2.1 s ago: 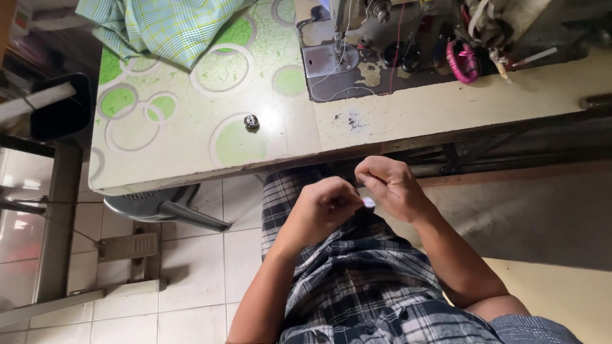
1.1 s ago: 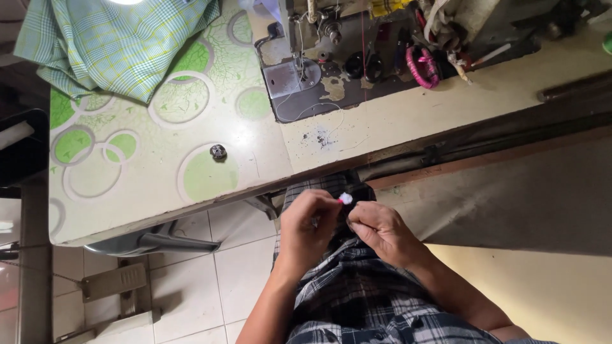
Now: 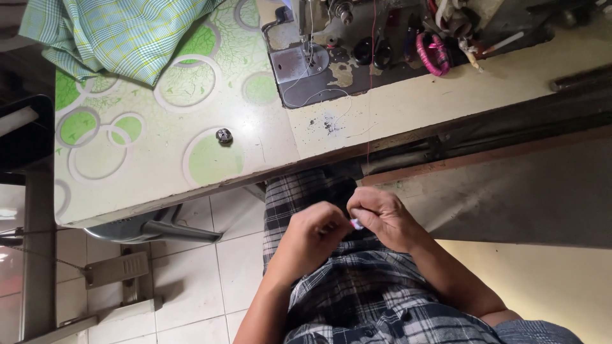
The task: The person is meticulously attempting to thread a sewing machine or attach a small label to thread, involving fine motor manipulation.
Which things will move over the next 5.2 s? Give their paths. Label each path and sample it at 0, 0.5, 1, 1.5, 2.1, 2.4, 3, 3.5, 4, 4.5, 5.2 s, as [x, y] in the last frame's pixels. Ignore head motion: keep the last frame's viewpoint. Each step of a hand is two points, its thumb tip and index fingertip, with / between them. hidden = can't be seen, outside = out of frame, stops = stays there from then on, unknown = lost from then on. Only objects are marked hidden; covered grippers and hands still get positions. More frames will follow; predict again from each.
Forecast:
small white stick wound with red thread: [355, 224] [345, 206] [341, 195] [329, 198] [337, 222] [349, 242] [334, 217] [350, 248] [342, 263] hidden hidden
left hand: [347, 225]/[347, 226] [336, 210]/[337, 210] [334, 202]/[335, 199] [320, 207]/[322, 203] [330, 233]/[332, 228] [339, 246]/[341, 245] [326, 227]/[328, 225] [340, 254]/[338, 251] [331, 265]/[334, 262] [334, 231]/[331, 234] [364, 235]/[364, 231]
right hand: [354, 207]/[349, 217] [353, 214]/[350, 223] [351, 222]/[347, 232] [337, 218]/[328, 228] [344, 223]/[343, 234] [341, 219]/[340, 230] [337, 235]/[337, 249] [332, 236]/[335, 249] [337, 230]/[337, 242] [344, 236]/[348, 247] [366, 204]/[368, 215]

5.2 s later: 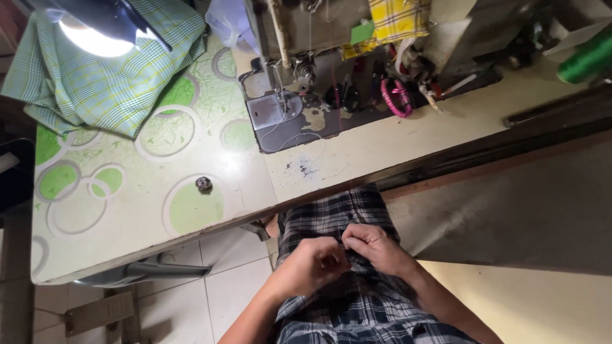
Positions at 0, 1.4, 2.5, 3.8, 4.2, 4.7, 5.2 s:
small white stick wound with red thread: hidden [317, 243] hidden [319, 271] [332, 278] [329, 250] [325, 212]
left hand: [344, 271]/[344, 268] [311, 249]/[309, 250] [323, 273]/[321, 272] [314, 269]/[310, 274] [324, 276]/[320, 281] [317, 256]/[320, 256] [316, 216]/[319, 220]
right hand: [345, 239]/[348, 249] [325, 263]/[327, 273] [327, 255]/[328, 264] [320, 259]/[322, 267] [327, 251]/[330, 260] [330, 258]/[335, 268] [334, 237]/[330, 244]

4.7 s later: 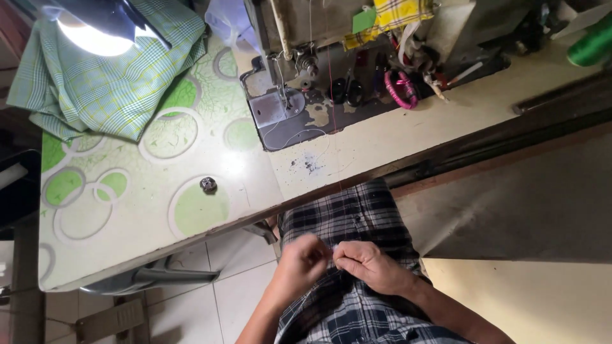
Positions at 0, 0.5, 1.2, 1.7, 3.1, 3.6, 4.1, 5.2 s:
small white stick wound with red thread: [335, 251] [330, 212] [337, 210] [349, 194] [376, 205] [382, 212] [385, 208] [395, 197]
left hand: [323, 258]/[326, 259] [321, 217]/[324, 220] [327, 217]/[328, 215] [341, 214]/[342, 211] [362, 220]/[367, 223] [365, 221]/[365, 219] [370, 217]/[360, 223] [377, 234]/[379, 234]
right hand: [337, 260]/[343, 270] [340, 238]/[337, 245] [341, 218]/[339, 194] [351, 196]/[350, 187] [377, 207]/[377, 202] [378, 212]/[379, 207] [387, 211]/[386, 208] [396, 201]/[399, 196]

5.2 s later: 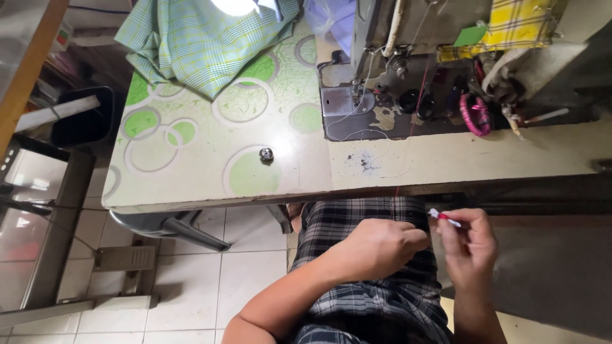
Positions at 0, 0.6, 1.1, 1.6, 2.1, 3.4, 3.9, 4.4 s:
small white stick wound with red thread: [443, 217] [448, 224] [443, 232] [432, 239] [425, 239] [427, 237] [426, 237] [434, 235]
left hand: [418, 246]/[419, 247] [426, 236]/[426, 232] [422, 237]/[417, 236] [420, 234]/[420, 237] [410, 238]/[408, 241] [424, 227]/[431, 226] [418, 233]/[424, 230] [427, 242]/[418, 244]
right hand: [443, 221]/[448, 217] [450, 228]/[454, 225] [447, 238]/[445, 232] [432, 245]/[434, 242] [427, 246]/[426, 243] [426, 240]/[426, 235] [427, 240]/[427, 234] [437, 242]/[437, 240]

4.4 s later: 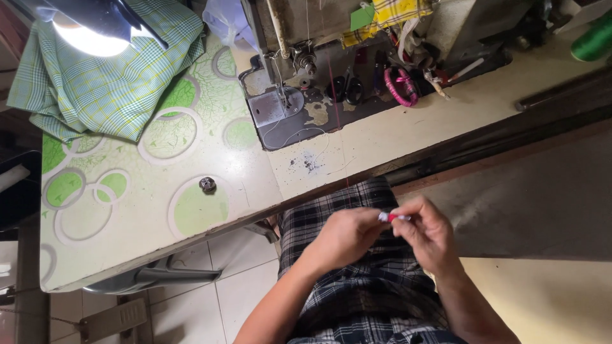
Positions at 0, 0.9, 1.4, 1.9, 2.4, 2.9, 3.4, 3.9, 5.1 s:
small white stick wound with red thread: [392, 217] [382, 221] [390, 211] [403, 202] [388, 204] [373, 215] [384, 189] [403, 199] [387, 182]
left hand: [387, 227]/[380, 231] [384, 239]/[384, 237] [376, 227]/[383, 226] [383, 210]/[391, 210] [378, 189]/[382, 190] [371, 201]/[378, 199] [375, 208]/[377, 205] [372, 203]/[377, 207] [381, 189]/[387, 183]
right hand: [397, 223]/[396, 221] [384, 223]/[385, 223] [391, 212]/[395, 216] [394, 203]/[402, 208] [385, 205]/[392, 210] [371, 215]/[379, 218] [386, 188]/[384, 197] [408, 195]/[407, 199] [391, 184]/[394, 184]

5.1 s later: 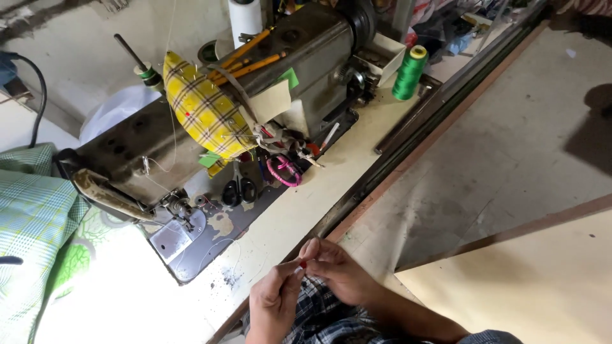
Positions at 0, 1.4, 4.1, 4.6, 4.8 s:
small white stick wound with red thread: [302, 265] [270, 269] hidden hidden hidden
green thread cone: [409, 73] [257, 204] hidden hidden hidden
small white open box: [382, 57] hidden [374, 53] [372, 46] [372, 44]
left hand: [300, 274]/[302, 266] [266, 275]/[267, 268] unknown
right hand: [307, 266]/[309, 264] [268, 221]/[259, 221] [372, 81]/[378, 64] [375, 72]/[368, 54] [380, 74]/[368, 53]

